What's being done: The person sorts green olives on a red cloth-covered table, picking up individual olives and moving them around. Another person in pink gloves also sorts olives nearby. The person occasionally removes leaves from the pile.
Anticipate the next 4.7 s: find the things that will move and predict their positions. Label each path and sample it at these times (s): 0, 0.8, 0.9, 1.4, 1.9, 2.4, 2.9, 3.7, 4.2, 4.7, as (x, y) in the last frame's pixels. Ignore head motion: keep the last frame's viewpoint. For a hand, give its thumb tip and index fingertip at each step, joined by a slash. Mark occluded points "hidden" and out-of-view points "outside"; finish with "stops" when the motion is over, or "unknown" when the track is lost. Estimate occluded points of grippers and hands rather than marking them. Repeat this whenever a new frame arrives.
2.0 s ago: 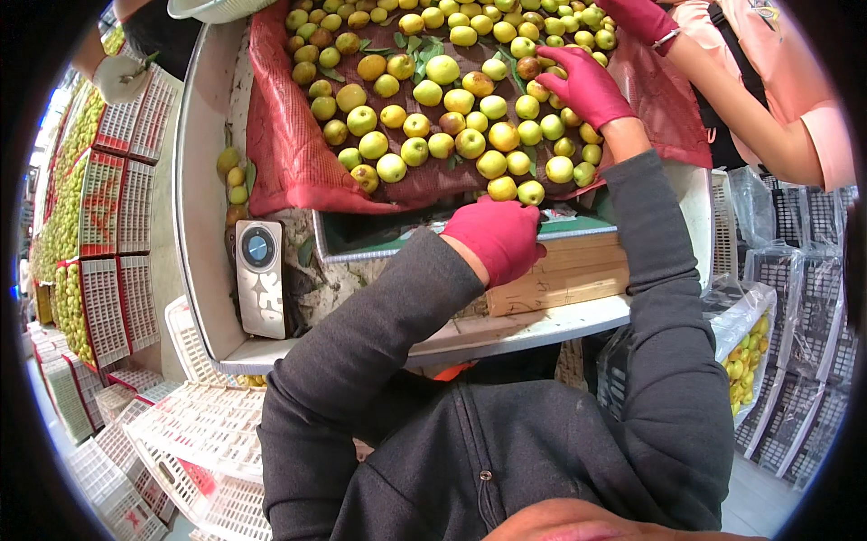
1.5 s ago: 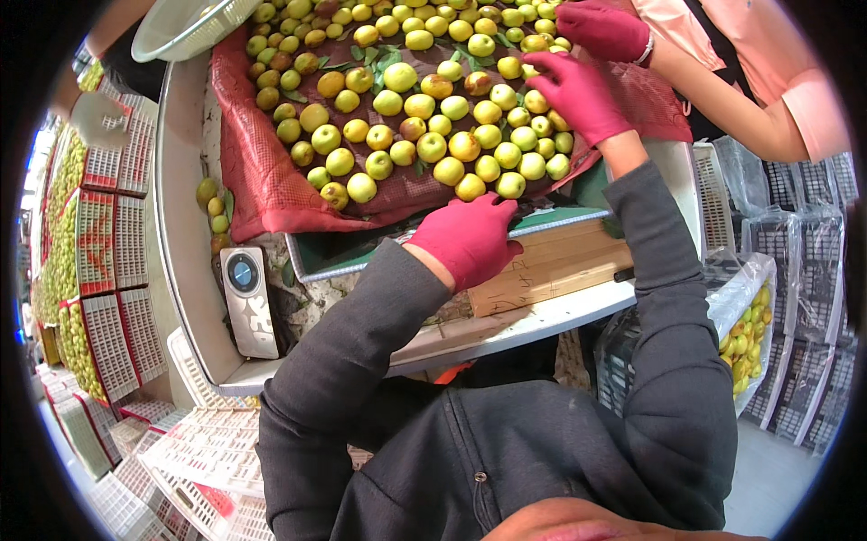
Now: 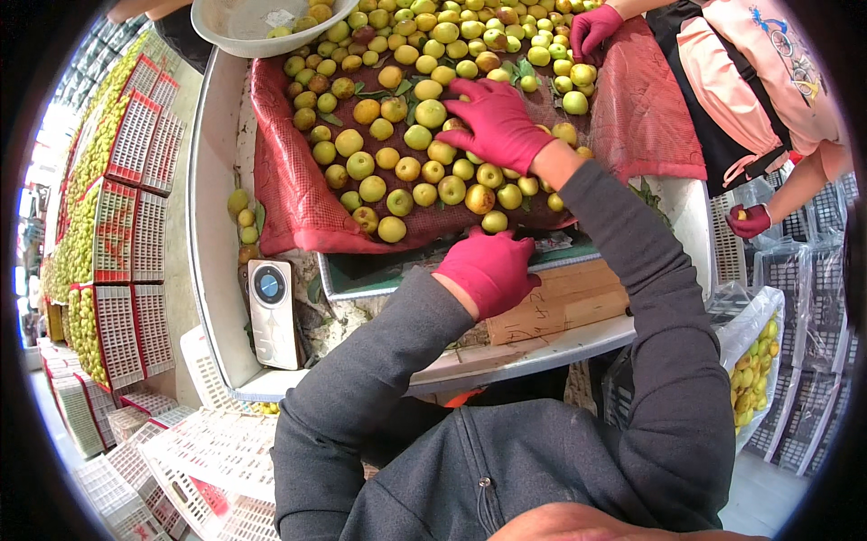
pile of green olives: (433, 122) (430, 110) (444, 100) (443, 113) (455, 137) (435, 127) (440, 120) (444, 127) (442, 133) (437, 140)
left hand: (530, 285)/(525, 249) (538, 282)/(528, 261) (541, 273)/(542, 254) (534, 284)/(527, 253) (540, 284)/(527, 257) (533, 285)/(523, 259) (533, 286)/(530, 251) (530, 285)/(522, 251) stops
right hand: (444, 132)/(450, 99) (324, 121)/(311, 92) (306, 114)/(291, 86) (372, 196)/(356, 173) (496, 114)/(490, 81) (445, 194)/(428, 137) (397, 182)/(381, 129) (466, 198)/(443, 151) (495, 194)/(499, 133) (539, 171)/(538, 123)

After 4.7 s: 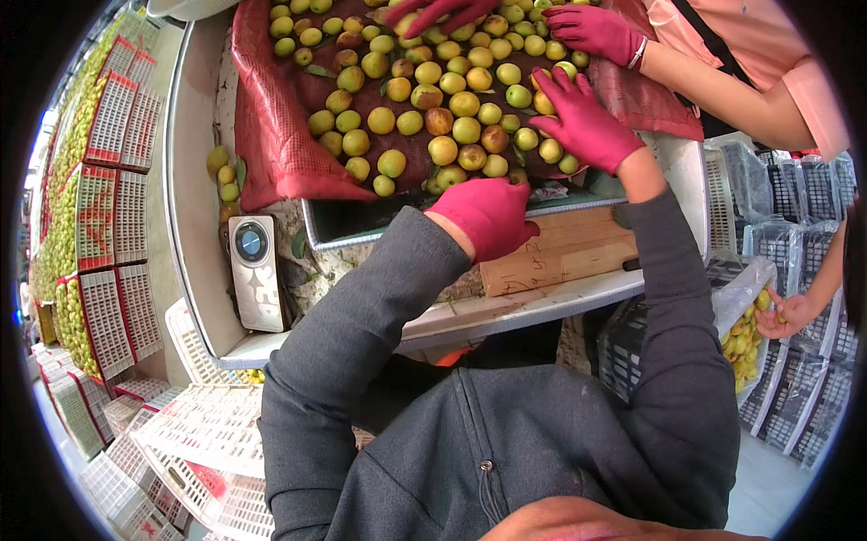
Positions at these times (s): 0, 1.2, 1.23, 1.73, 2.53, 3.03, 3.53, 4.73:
pile of green olives: (427, 88) (428, 72) (425, 75) (430, 71) (431, 75) (426, 79) (430, 70) (424, 72)
right hand: (533, 120)/(533, 74) (338, 141)/(311, 101) (343, 139)/(314, 100) (328, 141)/(302, 108) (343, 180)/(318, 140) (466, 88)/(460, 41) (396, 96)/(388, 46) (398, 159)/(368, 133)

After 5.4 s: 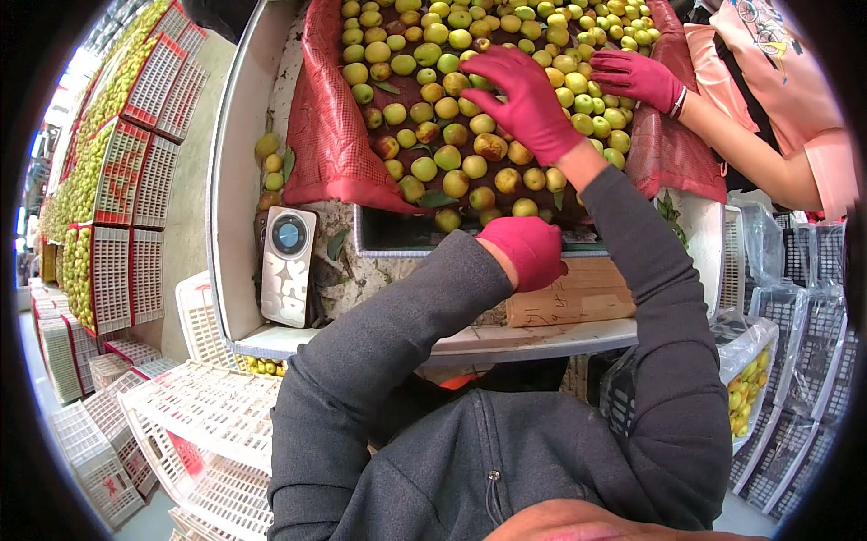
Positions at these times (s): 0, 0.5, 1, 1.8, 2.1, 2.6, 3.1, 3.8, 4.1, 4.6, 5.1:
pile of green olives: (481, 108) (474, 108) (480, 102) (481, 102) (483, 103) (485, 94) (487, 91) (486, 97) (478, 101) (479, 105) (483, 109)
right hand: (463, 99)/(464, 74) (464, 144)/(447, 124) (471, 155)/(467, 98) (520, 158)/(525, 104) (509, 113)/(521, 69) (440, 93)/(448, 43) (351, 86)/(348, 43) (460, 121)/(458, 77) (471, 111)/(477, 63) (517, 102)/(528, 62) (483, 165)/(477, 111)

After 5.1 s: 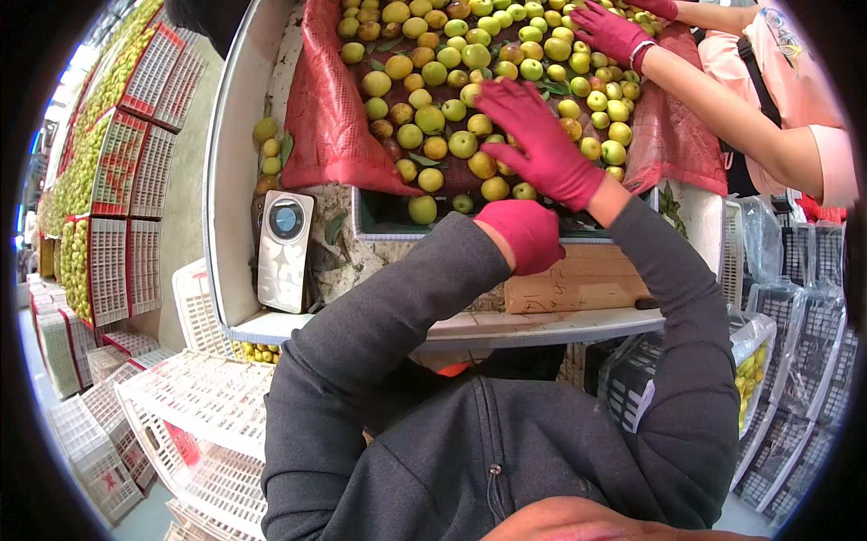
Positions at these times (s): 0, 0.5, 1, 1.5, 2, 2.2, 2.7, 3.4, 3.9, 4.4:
pile of green olives: (481, 95) (492, 84) (499, 72) (488, 66) (486, 80) (494, 67) (479, 68) (475, 74) (482, 76) (488, 112)
left hand: (557, 256)/(539, 235) (552, 257)/(540, 237) (642, 276)/(693, 195) (559, 423)/(639, 370) (548, 432)/(631, 380) (489, 412)/(519, 339) (524, 315)/(535, 244) (500, 355)/(543, 273) (502, 353)/(546, 271) (549, 423)/(629, 351)
right hand: (481, 150)/(475, 97) (410, 172)/(385, 128) (524, 77)/(548, 41) (531, 87)/(557, 51) (494, 99)/(514, 54) (473, 125)/(479, 76) (430, 87)/(436, 42) (351, 99)/(335, 63) (462, 162)/(446, 106) (480, 101)/(470, 61)

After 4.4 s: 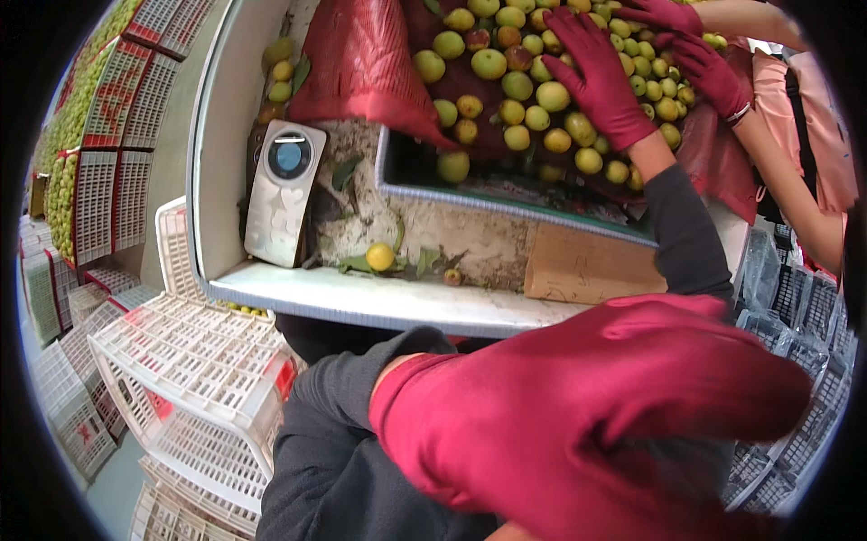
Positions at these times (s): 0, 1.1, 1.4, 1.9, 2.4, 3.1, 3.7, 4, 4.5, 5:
pile of green olives: (549, 74) (549, 48) (559, 38) (555, 39) (560, 33) (563, 28) (556, 36) (562, 30) (562, 19) (577, 5)
left hand: (618, 460)/(727, 405) (564, 337)/(607, 270) (556, 316)/(587, 281) (555, 317)/(592, 281) (555, 317)/(592, 281) (554, 318)/(588, 281) (560, 318)/(593, 279) stops
right hand: (543, 60)/(542, 16) (571, 48)/(590, 14) (469, 80)/(480, 17) (495, 143)/(477, 81) (522, 75)/(530, 11) (430, 81)/(413, 20) (546, 60)/(562, 12) (490, 98)/(489, 28) (448, 64)/(446, 4) (454, 2)/outside

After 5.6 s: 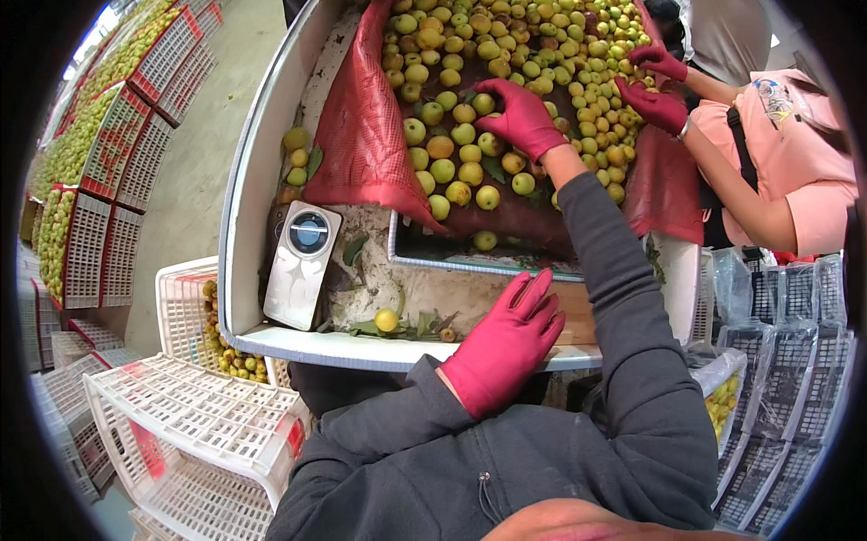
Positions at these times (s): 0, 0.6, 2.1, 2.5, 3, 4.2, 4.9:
pile of green olives: (508, 108) (508, 108) (500, 137) (503, 137) (500, 139) (504, 115) (506, 119)
left hand: (542, 351)/(560, 313) (546, 350)/(563, 312) (529, 360)/(563, 308) (517, 365)/(562, 306) (514, 363)/(557, 307) (533, 350)/(562, 309) (530, 355)/(561, 309)
right hand: (477, 120)/(477, 87) (501, 98)/(476, 69) (506, 161)/(516, 120) (519, 195)/(533, 140) (543, 222)/(559, 166) (451, 155)/(462, 100) (407, 152)/(398, 109)

